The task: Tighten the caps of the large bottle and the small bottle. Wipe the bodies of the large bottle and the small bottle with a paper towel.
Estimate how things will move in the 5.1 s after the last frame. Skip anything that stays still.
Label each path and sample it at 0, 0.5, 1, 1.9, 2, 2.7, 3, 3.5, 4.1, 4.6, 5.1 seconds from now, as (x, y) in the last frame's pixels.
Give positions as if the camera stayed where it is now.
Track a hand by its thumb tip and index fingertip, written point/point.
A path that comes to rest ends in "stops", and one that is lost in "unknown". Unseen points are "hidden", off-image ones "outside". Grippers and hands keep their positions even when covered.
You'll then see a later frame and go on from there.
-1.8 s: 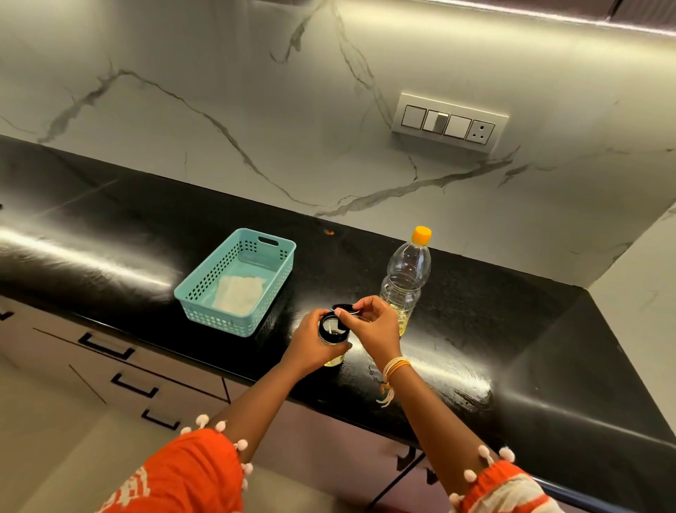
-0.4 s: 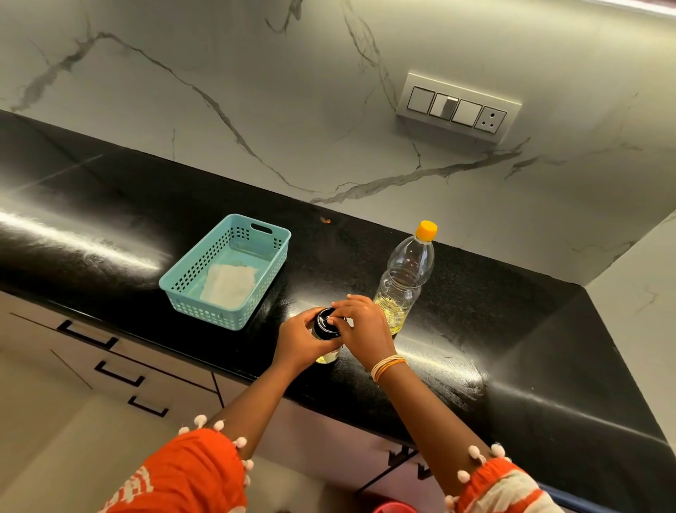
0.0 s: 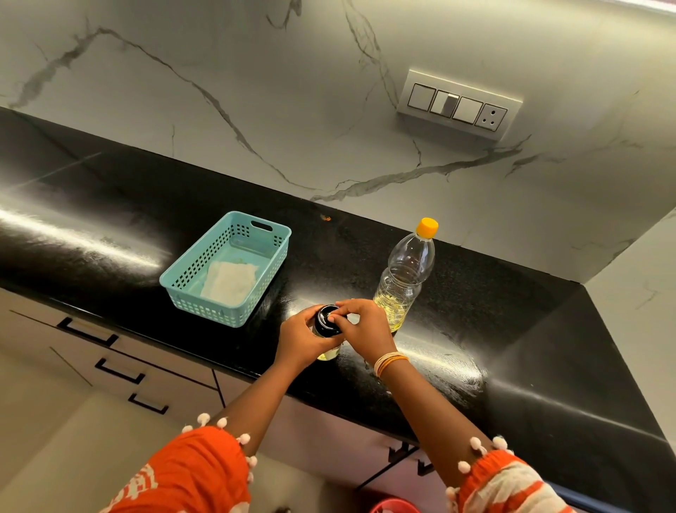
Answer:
small glass bottle with black cap: (327, 333) (330, 334) (328, 333) (328, 320) (329, 318) (329, 317) stops
large plastic oil bottle with yellow cap: (405, 276) (405, 276) (405, 276) (401, 279) (403, 281) (399, 299) stops
white paper towel: (229, 282) (229, 282) (229, 282) (229, 282) (229, 282) (229, 282) (229, 282) (229, 282) (229, 282) (227, 275) (216, 253)
left hand: (345, 336)/(337, 312) (349, 346)/(333, 312) (339, 355)/(325, 320) (336, 344)/(330, 312) (336, 343)/(331, 311) (327, 343)/(310, 307) (303, 337)/(294, 305) (230, 283)/(236, 265) (204, 261)/(217, 244) (199, 262)/(215, 240) (208, 242)/(213, 224)
right hand: (331, 316)/(331, 314) (347, 305)/(343, 308) (387, 309)/(392, 314) (373, 295)/(405, 286) (372, 297)/(403, 288) (368, 323)/(405, 307) (367, 351)/(383, 356) (291, 299)/(291, 301) (239, 265)/(244, 260) (236, 254)/(244, 252) (244, 236)/(242, 237)

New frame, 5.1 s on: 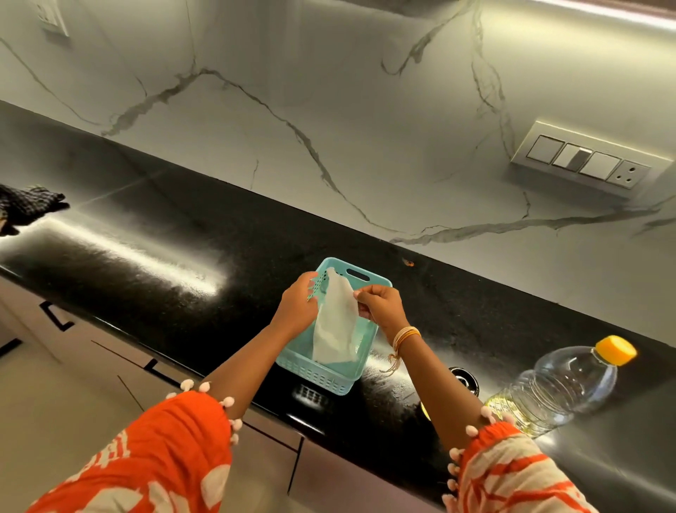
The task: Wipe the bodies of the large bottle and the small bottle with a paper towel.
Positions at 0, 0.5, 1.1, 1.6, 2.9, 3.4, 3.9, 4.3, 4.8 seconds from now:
large plastic oil bottle with yellow cap: (556, 389) (556, 389) (556, 389) (556, 389) (624, 340) (588, 328) (575, 352) (596, 371) (560, 359)
white paper towel: (336, 317) (357, 310) (451, 352) (632, 451) outside (650, 377) (649, 361) (659, 317) (626, 389)
left hand: (316, 297)/(318, 276) (351, 294)/(337, 282) (430, 324)/(432, 304) (563, 390)/(532, 351) (670, 318)/(641, 323) (632, 313)/(609, 322) (600, 327)/(601, 334) (633, 355)/(618, 359) (590, 337)/(573, 342)
right hand: (356, 295)/(354, 296) (369, 289)/(362, 285) (455, 333)/(441, 327) (640, 430)/(637, 416) (643, 297)/(651, 263) (651, 375)/(643, 342) (605, 372)/(606, 334) (637, 321)/(645, 289) (600, 424)/(583, 389)

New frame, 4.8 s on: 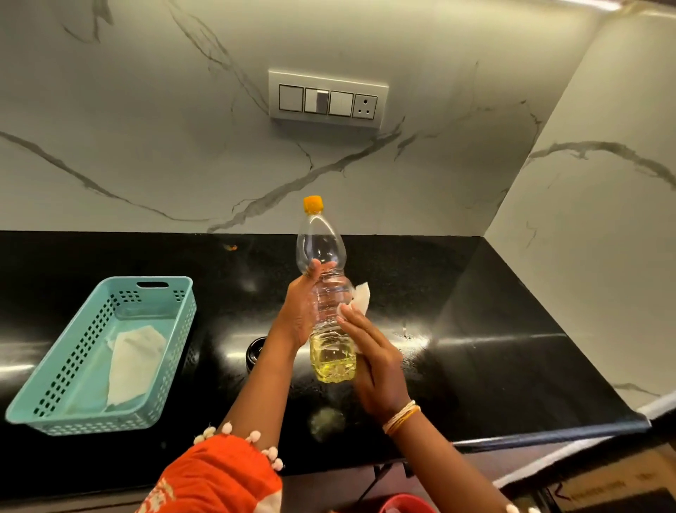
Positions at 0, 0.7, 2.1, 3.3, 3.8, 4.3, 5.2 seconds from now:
large plastic oil bottle with yellow cap: (326, 293) (334, 293) (345, 275) (350, 283) (351, 281) (355, 289) (368, 290)
white paper towel: (360, 299) (352, 276) (362, 238) (374, 204) (375, 242) (358, 226) (393, 239)
left hand: (330, 265)/(344, 271) (335, 264)/(350, 261) (361, 289)/(354, 267) (365, 288)/(368, 281) (365, 289)/(371, 281) (368, 290)/(370, 281) (380, 288)/(374, 279)
right hand: (361, 336)/(345, 312) (357, 290)/(350, 269) (356, 241)/(374, 215) (381, 198)/(368, 196) (378, 248)/(366, 254) (374, 241)/(362, 219) (370, 234)/(377, 240)

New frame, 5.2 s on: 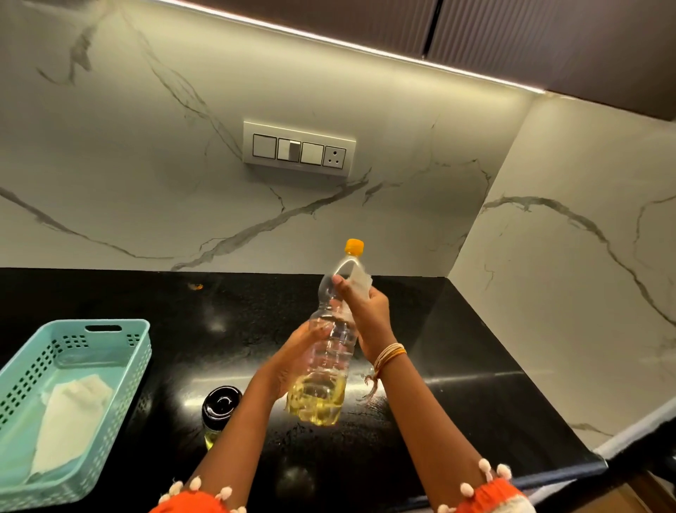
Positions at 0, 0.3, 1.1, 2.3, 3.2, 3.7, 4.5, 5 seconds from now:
large plastic oil bottle with yellow cap: (333, 335) (336, 322) (303, 301) (296, 303) (296, 311) (288, 307) (290, 307) (302, 301)
white paper towel: (358, 285) (372, 276) (324, 300) (312, 288) (284, 374) (321, 326) (333, 376) (340, 361)
left hand: (343, 335)/(340, 324) (353, 338)/(332, 325) (305, 303)/(325, 302) (293, 303)/(314, 304) (291, 305)/(316, 319) (287, 306)/(315, 309) (292, 301)/(309, 301) (296, 295)/(317, 295)
right hand: (335, 279)/(342, 285) (340, 271)/(357, 273) (328, 335)/(319, 300) (323, 315)/(315, 283) (312, 375)/(295, 375) (319, 354)/(315, 323) (344, 382)/(327, 373) (331, 344)/(320, 335)

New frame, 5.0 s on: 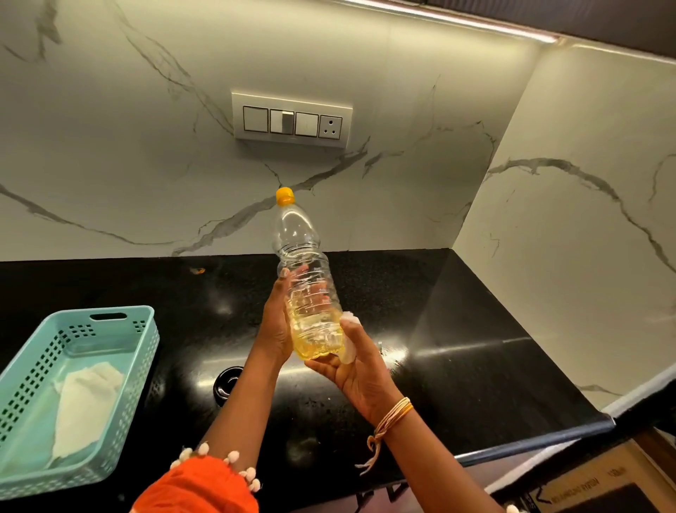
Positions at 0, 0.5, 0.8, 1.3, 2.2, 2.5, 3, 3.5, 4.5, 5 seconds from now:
large plastic oil bottle with yellow cap: (305, 278) (288, 287) (300, 289) (286, 291) (283, 289) (268, 287) (260, 270) (269, 264) stops
white paper towel: (348, 336) (344, 325) (333, 262) (298, 313) (301, 273) (292, 324) (297, 326) (312, 329) (339, 337) (303, 338)
left hand: (299, 272)/(321, 271) (290, 278)/(307, 282) (287, 279)/(321, 287) (271, 281)/(311, 288) (263, 280)/(303, 285) (248, 281)/(292, 285) (255, 270)/(285, 272) (277, 274)/(295, 267) (293, 283)/(292, 268) (290, 275)/(281, 260)
right hand: (338, 320)/(326, 311) (341, 317)/(328, 307) (320, 264)/(327, 260) (318, 315)/(308, 313) (309, 290)/(299, 276) (315, 326)/(297, 322) (316, 342)/(298, 323) (315, 335)/(307, 318) (343, 338)/(337, 336) (310, 363)/(300, 348)

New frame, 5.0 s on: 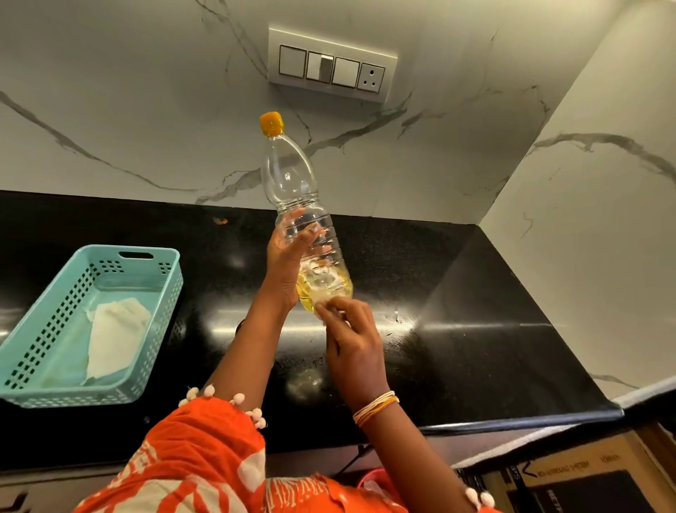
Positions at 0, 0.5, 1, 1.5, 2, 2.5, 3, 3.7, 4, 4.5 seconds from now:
large plastic oil bottle with yellow cap: (302, 217) (301, 212) (302, 213) (316, 213) (311, 206) (309, 205) (316, 210) (331, 230) (327, 224) (330, 218)
white paper towel: (327, 295) (345, 272) (357, 278) (336, 316) (328, 288) (358, 295) (338, 310) (345, 284) (346, 269) (337, 264)
left hand: (320, 231)/(309, 216) (321, 226)/(306, 211) (322, 225)/(313, 210) (337, 226)/(326, 213) (337, 229)/(315, 205) (335, 220)/(309, 201) (338, 231)/(314, 207) (348, 260)/(326, 220) (340, 252)/(324, 215) (342, 248)/(317, 206)
right hand: (332, 321)/(323, 305) (351, 286)/(348, 268) (362, 283)/(355, 269) (336, 303)/(330, 284) (331, 308)/(327, 291) (351, 292)/(351, 280) (330, 313)/(332, 300) (350, 288)/(345, 272) (350, 276)/(343, 262) (343, 270)/(337, 257)

